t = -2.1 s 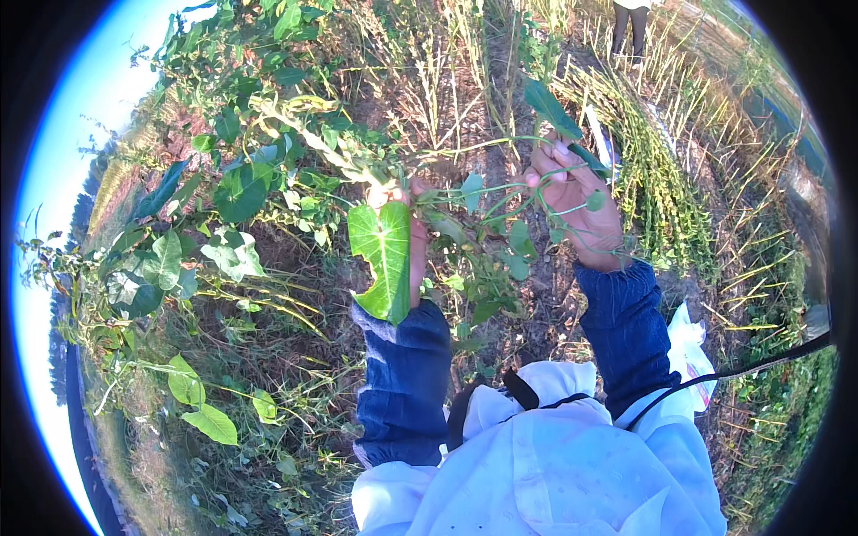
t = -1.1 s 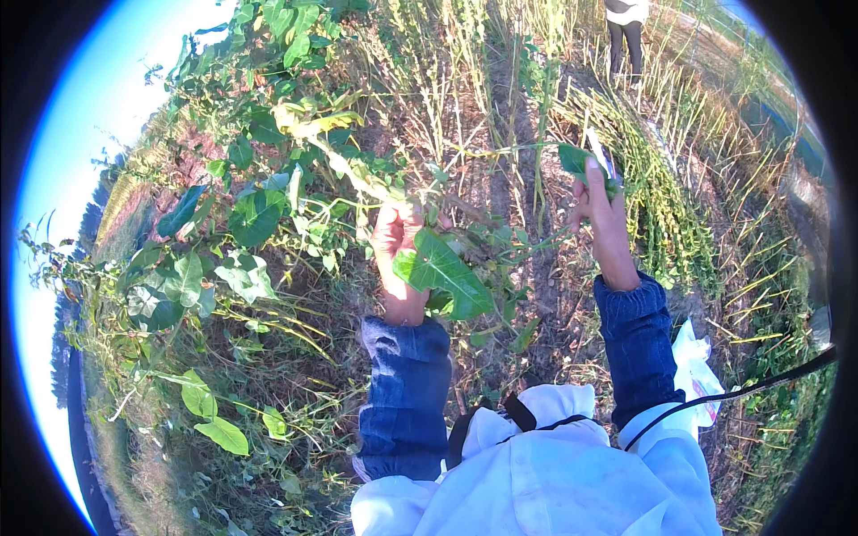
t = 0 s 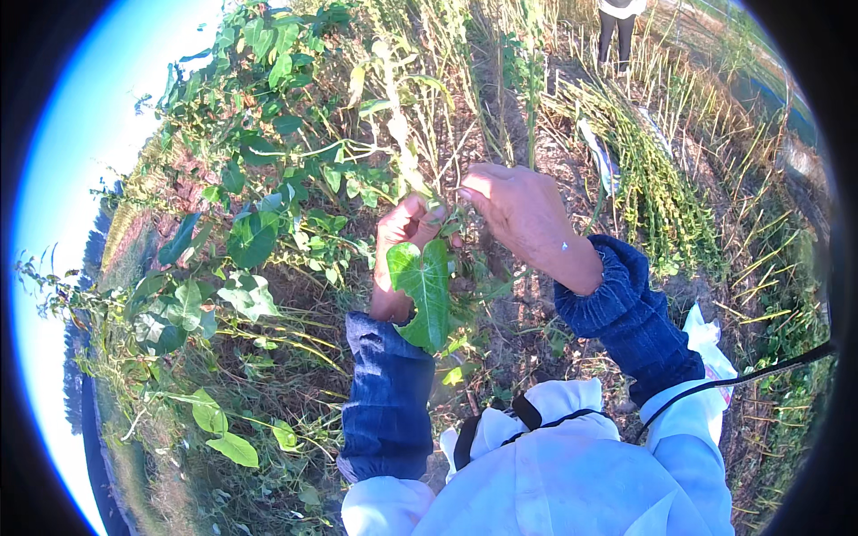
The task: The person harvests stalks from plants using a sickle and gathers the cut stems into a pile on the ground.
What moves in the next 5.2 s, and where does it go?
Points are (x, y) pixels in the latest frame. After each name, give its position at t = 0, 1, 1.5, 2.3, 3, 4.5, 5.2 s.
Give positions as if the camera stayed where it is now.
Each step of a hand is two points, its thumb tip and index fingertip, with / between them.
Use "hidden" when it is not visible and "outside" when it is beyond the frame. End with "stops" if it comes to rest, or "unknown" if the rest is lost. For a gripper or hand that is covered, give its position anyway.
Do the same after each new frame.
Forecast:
sesame stalk with seed pods: (413, 181) (465, 160) (399, 175) (410, 163) (380, 274) (546, 208) (515, 240)
green vine with heart-shaped leaves: (432, 268) (477, 261) (484, 239) (479, 265) (487, 262) (510, 235) (474, 269)
left hand: (440, 208)/(441, 217) (485, 213)/(491, 206) (441, 185)/(441, 183) (438, 175)/(446, 168) (414, 188)/(423, 183) (493, 256)/(493, 254) (462, 272)/(467, 259)
right hand: (467, 195)/(478, 194) (472, 189)/(484, 184) (530, 188)/(514, 196) (498, 265)/(493, 254) (502, 246)/(501, 289) (595, 175)/(592, 159) (558, 271)/(567, 255)

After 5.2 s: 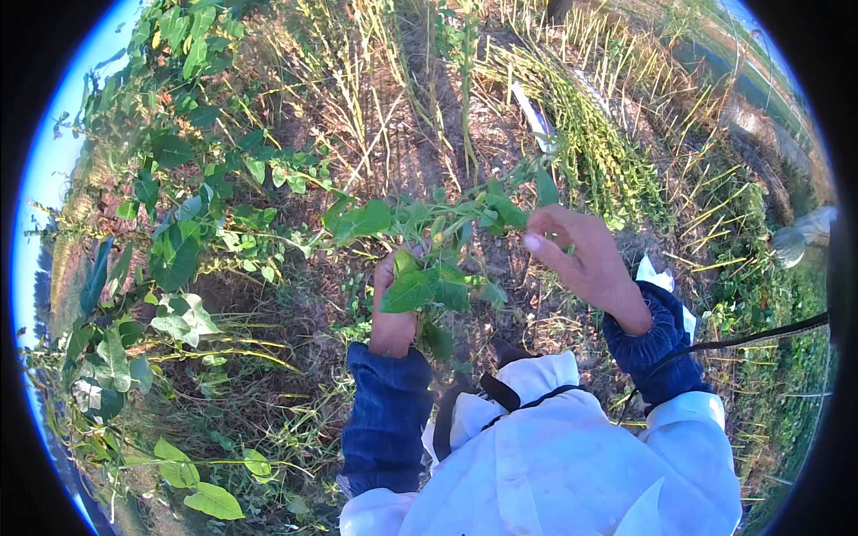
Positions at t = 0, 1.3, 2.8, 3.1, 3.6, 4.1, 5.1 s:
sesame stalk with seed pods: (472, 212) (497, 200) (478, 181) (479, 171) (505, 178) (469, 164) (451, 183)
green vine with heart-shaped leaves: (429, 248) (449, 227) (440, 200) (438, 207) (448, 213) (457, 227) (439, 249)
left hand: (417, 253)/(421, 238) (432, 250)/(438, 234) (411, 215)/(418, 208) (465, 239)/(440, 216) (455, 266)/(449, 237) (474, 272)/(467, 244) (432, 260)/(420, 250)
right hand: (527, 243)/(533, 224) (498, 208)/(477, 220) (480, 190)/(470, 177) (470, 194)/(465, 185) (506, 182)/(469, 181) (486, 204)/(483, 207) (582, 232)/(573, 227)

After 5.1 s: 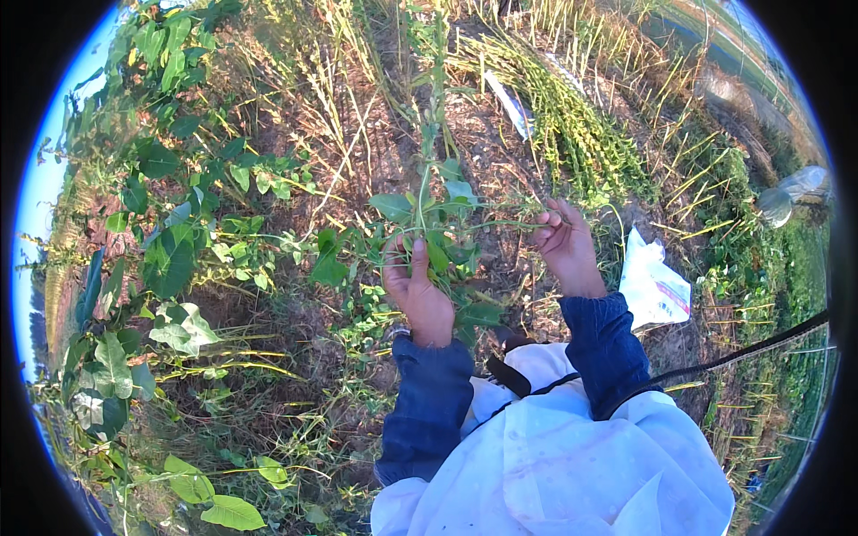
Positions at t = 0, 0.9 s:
sesame stalk with seed pods: (428, 167) (438, 215)
green vine with heart-shaped leaves: (422, 234) (426, 270)
left hand: (417, 245)/(405, 237) (426, 279)/(428, 269)
right hand: (561, 202)/(552, 199) outside

